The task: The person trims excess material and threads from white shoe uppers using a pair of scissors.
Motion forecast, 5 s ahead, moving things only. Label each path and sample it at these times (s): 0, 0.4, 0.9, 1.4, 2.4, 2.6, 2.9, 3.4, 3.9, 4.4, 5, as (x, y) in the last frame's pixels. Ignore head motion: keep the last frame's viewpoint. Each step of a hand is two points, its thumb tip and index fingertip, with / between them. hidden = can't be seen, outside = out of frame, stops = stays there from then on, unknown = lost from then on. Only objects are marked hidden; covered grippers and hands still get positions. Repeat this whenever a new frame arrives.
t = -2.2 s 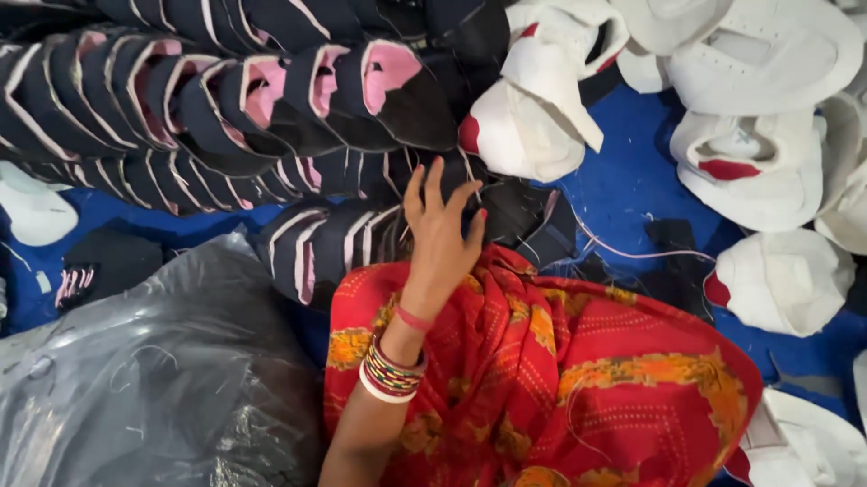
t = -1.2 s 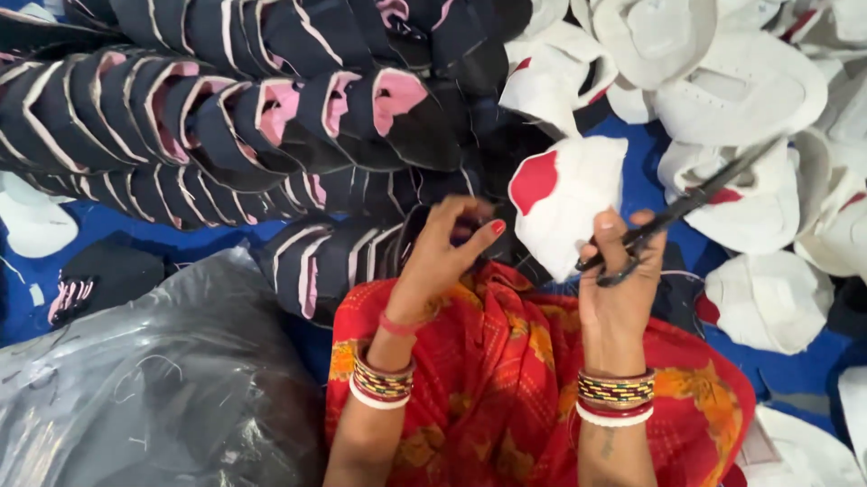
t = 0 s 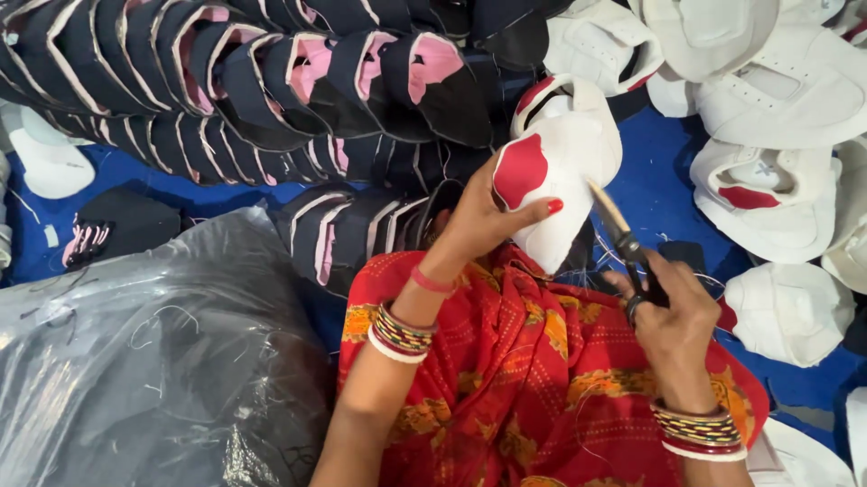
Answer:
black-handled scissors: (627, 248) (626, 287) (619, 297) (714, 283) (745, 239) (742, 239) (661, 285) (608, 277) (615, 273) (706, 255) (777, 235)
white shoe upper with red heel: (553, 187) (540, 182) (544, 187) (557, 180) (635, 195) (623, 188) (565, 150) (564, 150) (583, 169) (588, 167) (625, 205)
left hand: (552, 207)/(537, 148) (546, 196)/(533, 139) (550, 201)/(537, 144) (552, 202)/(545, 141) (556, 252)/(570, 209) (554, 238)/(568, 197) (545, 209)/(545, 174) (549, 213)/(547, 180) (554, 226)/(557, 186) (545, 226)/(551, 190) (508, 224)/(532, 178)
right hand: (615, 277)/(639, 248) (637, 317)/(652, 286) (669, 348)/(654, 294) (654, 308)/(661, 290) (713, 285)/(681, 242) (697, 264)/(699, 232) (625, 310)/(678, 286) (591, 308)/(623, 284) (600, 305)/(636, 279) (663, 288)/(669, 272) (688, 278)/(713, 247)

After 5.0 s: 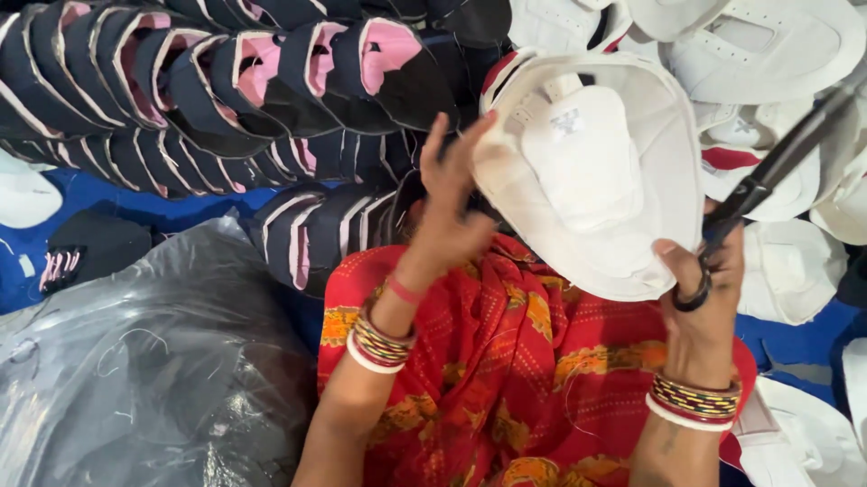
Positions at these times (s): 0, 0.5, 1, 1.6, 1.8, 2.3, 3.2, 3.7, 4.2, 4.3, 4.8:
black-handled scissors: (752, 189) (577, 197) (627, 235) (603, 249) (684, 232) (557, 194) (592, 256) (589, 268) (595, 266) (612, 269) (585, 255)
white shoe upper with red heel: (592, 176) (565, 299) (540, 199) (533, 200) (548, 201) (548, 268) (604, 181) (612, 190) (611, 208) (616, 202) (610, 189)
left hand: (475, 208)/(492, 158) (506, 264)/(530, 258) (500, 194)/(505, 191) (495, 194)/(502, 194) (489, 200)/(491, 209) (502, 226)/(552, 208) (520, 249)/(544, 221) (522, 251)/(543, 234) (523, 260)/(546, 245) (522, 258)/(546, 239) (525, 256)/(545, 235)
right hand: (665, 244)/(689, 209) (610, 235)/(591, 189) (613, 257)/(649, 232) (603, 281)/(620, 259) (611, 250)/(642, 232) (592, 215)/(591, 177) (586, 299)/(605, 270) (587, 307)/(605, 278) (594, 301)/(610, 275) (591, 303)/(606, 285) (563, 304)/(578, 278)

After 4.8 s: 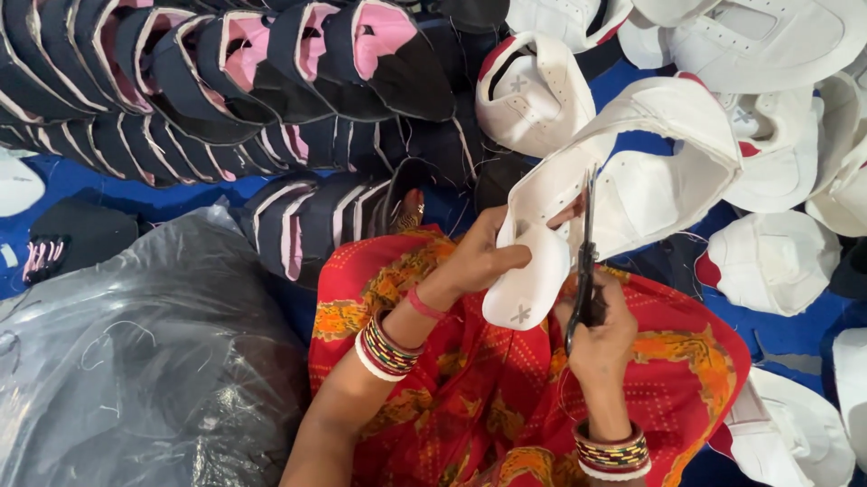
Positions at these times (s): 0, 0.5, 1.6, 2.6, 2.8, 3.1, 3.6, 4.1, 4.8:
black-handled scissors: (587, 253) (652, 274) (613, 268) (733, 255) (714, 246) (673, 233) (671, 235) (607, 152) (549, 79)
white shoe upper with red heel: (616, 187) (610, 187) (609, 187) (582, 210) (570, 175) (564, 167) (569, 147) hidden hidden
white shoe upper with red heel: (534, 92) (534, 92) (534, 92) (534, 92) (534, 92) (534, 92) (534, 92) (534, 92) (557, 70)
left hand: (526, 253)/(547, 232) (517, 250)/(567, 184) (518, 250)/(571, 185) (502, 234)/(529, 177) (498, 235)/(537, 200) (504, 222)/(535, 187) (507, 217)/(520, 188) (519, 190)/(536, 174) (504, 189)/(519, 174)
right hand: (562, 302)/(579, 276) (586, 296)/(600, 286) (570, 302)/(582, 287) (659, 264)/(676, 260) (642, 258)/(670, 252) (619, 251)/(646, 247) (616, 255)/(647, 249) (846, 321)/outside (546, 115)/(558, 90)

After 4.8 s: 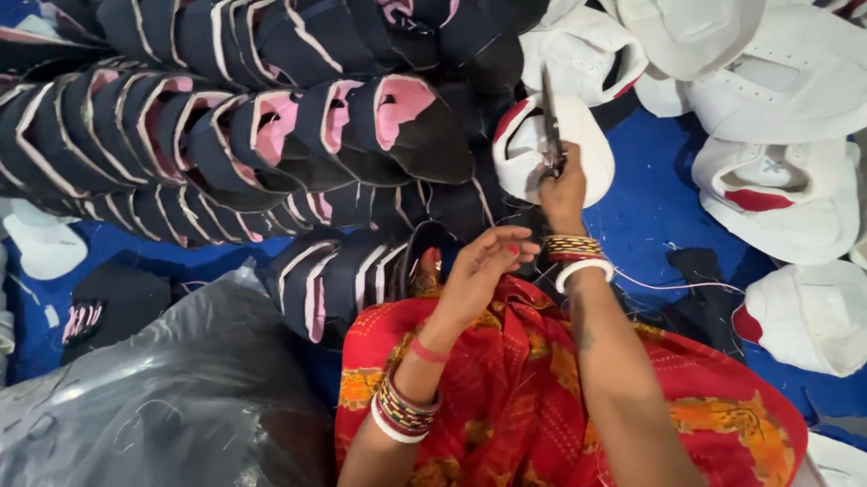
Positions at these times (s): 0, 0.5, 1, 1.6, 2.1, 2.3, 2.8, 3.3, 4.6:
black-handled scissors: (551, 135) (635, 259) (618, 332) (622, 333) (645, 334) (646, 343) (681, 334) (736, 299) (616, 345)
white shoe upper with red heel: (553, 149) (496, 384) (462, 432) (454, 453) (462, 452) (461, 448) (495, 399) outside (472, 378)
left hand: (510, 250)/(524, 235) (532, 282)/(533, 252) (517, 274)/(520, 251) (523, 283)/(526, 257) (527, 287)/(531, 262) (525, 284)/(529, 260) (520, 267)/(530, 257) (443, 239)/(436, 198) (523, 271)/(529, 249)
right hand: (550, 169)/(561, 145) (574, 295)/(607, 272) (613, 370)/(646, 342) (619, 363)/(648, 338) (632, 368)/(661, 344) (629, 375)/(666, 351) (626, 366)/(654, 342) (672, 328)/(675, 291) (619, 371)/(639, 352)

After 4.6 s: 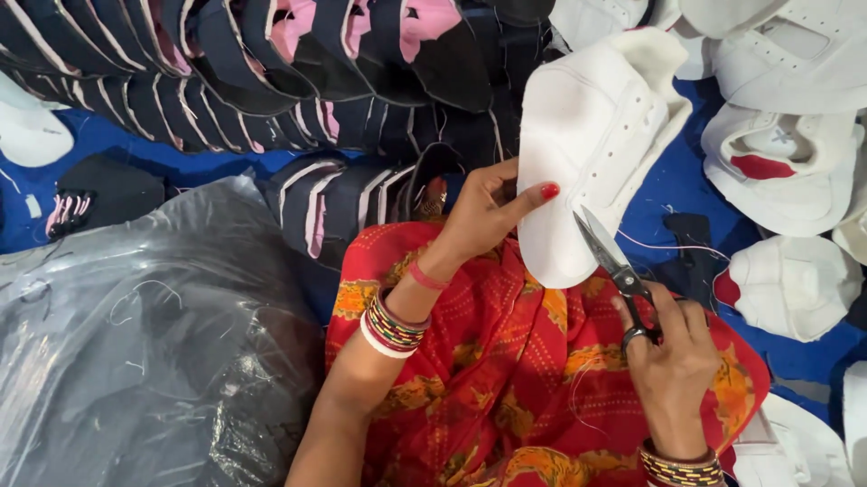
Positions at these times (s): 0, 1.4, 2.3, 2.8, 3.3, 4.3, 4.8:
black-handled scissors: (625, 277) (743, 243) (770, 246) (795, 179) (854, 173) (651, 321) (680, 338)
white shoe upper with red heel: (593, 152) (616, 264) (663, 191) (637, 261) (653, 229) (653, 206) (661, 210)
left hand: (550, 191)/(557, 173) (550, 238)/(548, 244) (527, 237)/(541, 197) (562, 292)/(596, 233) (561, 281)/(593, 232) (547, 261)/(587, 208) (559, 271)/(597, 222)
right hand: (623, 303)/(647, 284) (753, 286)/(688, 236) (692, 259)/(737, 246) (768, 222)/(812, 202) (753, 213)/(847, 195) (664, 353)/(693, 332) (639, 348)/(674, 332)

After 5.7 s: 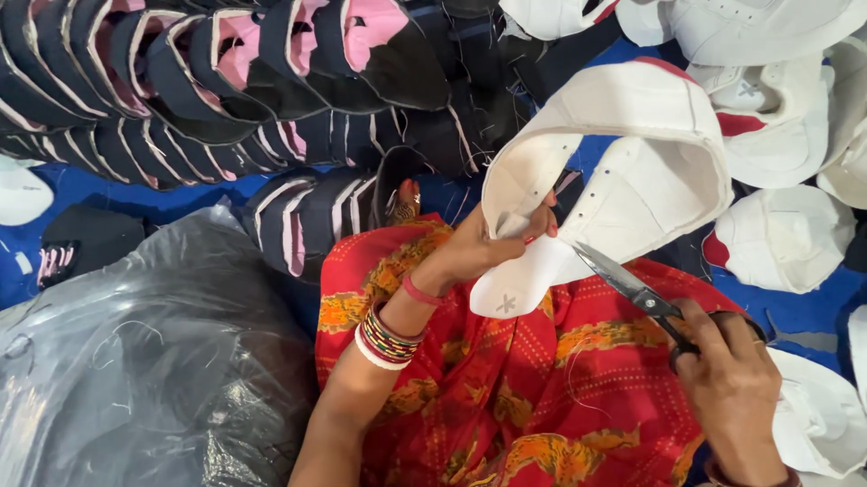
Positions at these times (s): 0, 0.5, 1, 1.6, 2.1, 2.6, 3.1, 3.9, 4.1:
black-handled scissors: (645, 298) (638, 293) (700, 313) (635, 237) (636, 242) (634, 250) (650, 293) (673, 207) (683, 215)
white shoe upper with red heel: (607, 173) (610, 178) (587, 168) (585, 166) (605, 179) (585, 218) (580, 161) (572, 181) (587, 181)
left hand: (523, 248)/(557, 199) (529, 249)/(557, 210) (516, 241)/(537, 200) (523, 242)/(536, 191) (525, 249)/(546, 190) (526, 254)/(544, 199) (518, 231)/(546, 177) (513, 199)/(532, 193) (522, 218)/(535, 197)
right hand: (677, 335)/(689, 303) (679, 331)/(680, 296) (648, 324)/(670, 302) (611, 273)/(653, 260) (612, 260)/(642, 248) (605, 285)/(613, 264) (606, 320)/(625, 314) (627, 230)/(629, 225) (625, 238)/(634, 232)

